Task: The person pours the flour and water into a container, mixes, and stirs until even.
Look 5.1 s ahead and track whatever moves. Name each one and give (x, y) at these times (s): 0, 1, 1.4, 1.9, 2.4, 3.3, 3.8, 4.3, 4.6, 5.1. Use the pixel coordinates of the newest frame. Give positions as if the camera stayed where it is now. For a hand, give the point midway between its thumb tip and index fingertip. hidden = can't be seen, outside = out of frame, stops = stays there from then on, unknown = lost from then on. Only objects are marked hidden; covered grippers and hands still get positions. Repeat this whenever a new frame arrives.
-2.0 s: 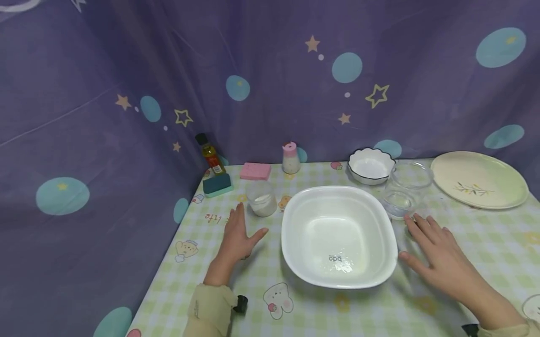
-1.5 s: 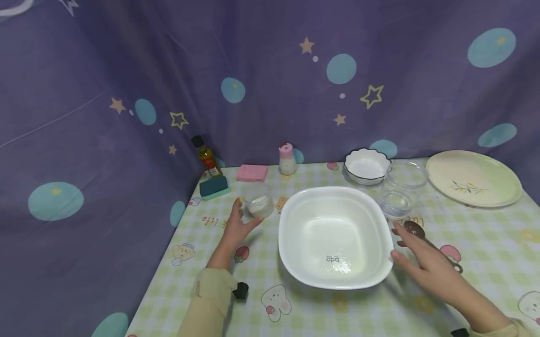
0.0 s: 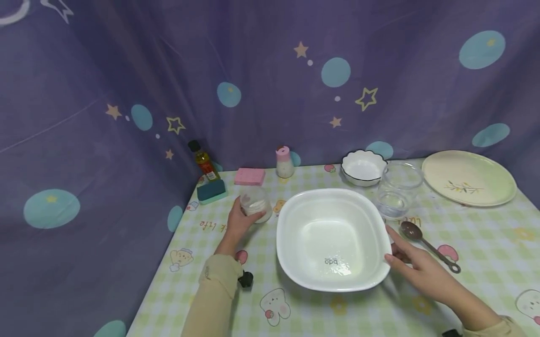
small clear cup of flour: (256, 205) (255, 194) (268, 194) (284, 199) (292, 199) (305, 203) (309, 205) stops
left hand: (248, 202) (252, 193) (264, 195) (278, 200) (282, 199) (290, 202) (295, 202) (296, 203) (298, 198) (301, 197)

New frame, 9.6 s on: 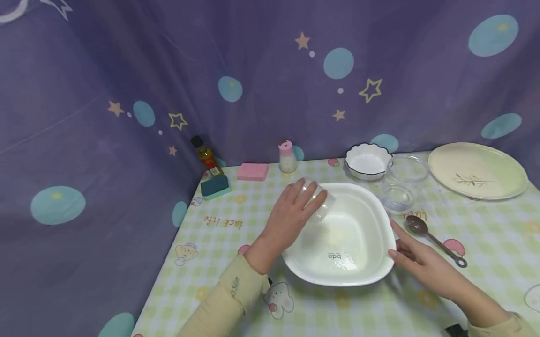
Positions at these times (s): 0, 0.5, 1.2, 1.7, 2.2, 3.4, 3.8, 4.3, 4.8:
small clear cup of flour: (318, 200) (315, 201) (314, 201) (315, 200) (317, 200) (314, 204) (311, 200) (288, 184) (262, 178)
left hand: (307, 195) (307, 195) (300, 198) (306, 194) (309, 195) (300, 202) (300, 198) (284, 185) (258, 177)

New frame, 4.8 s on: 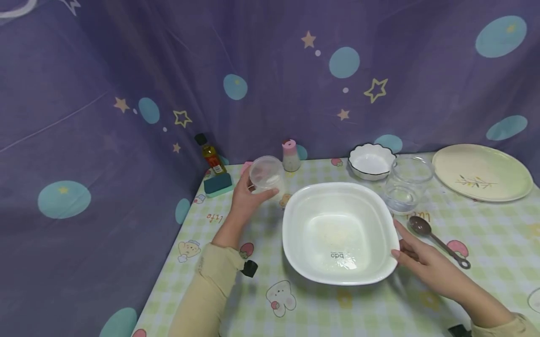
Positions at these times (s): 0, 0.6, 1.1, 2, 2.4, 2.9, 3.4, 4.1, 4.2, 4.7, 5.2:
small clear cup of flour: (267, 176) (258, 183) (261, 192) (262, 195) stops
left hand: (262, 175) (252, 183) (254, 189) (255, 192) (254, 195) (242, 200) (273, 219) (282, 232) stops

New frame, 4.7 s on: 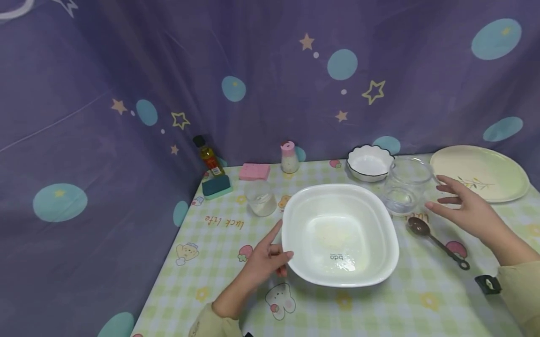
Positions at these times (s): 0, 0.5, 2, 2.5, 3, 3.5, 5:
large clear plastic water jar: (407, 186) (407, 186) (408, 185) (416, 172) (399, 178) (389, 188) (375, 195)
right hand: (425, 190) (410, 182) (403, 179) (407, 173) (395, 181) (389, 188) (375, 194)

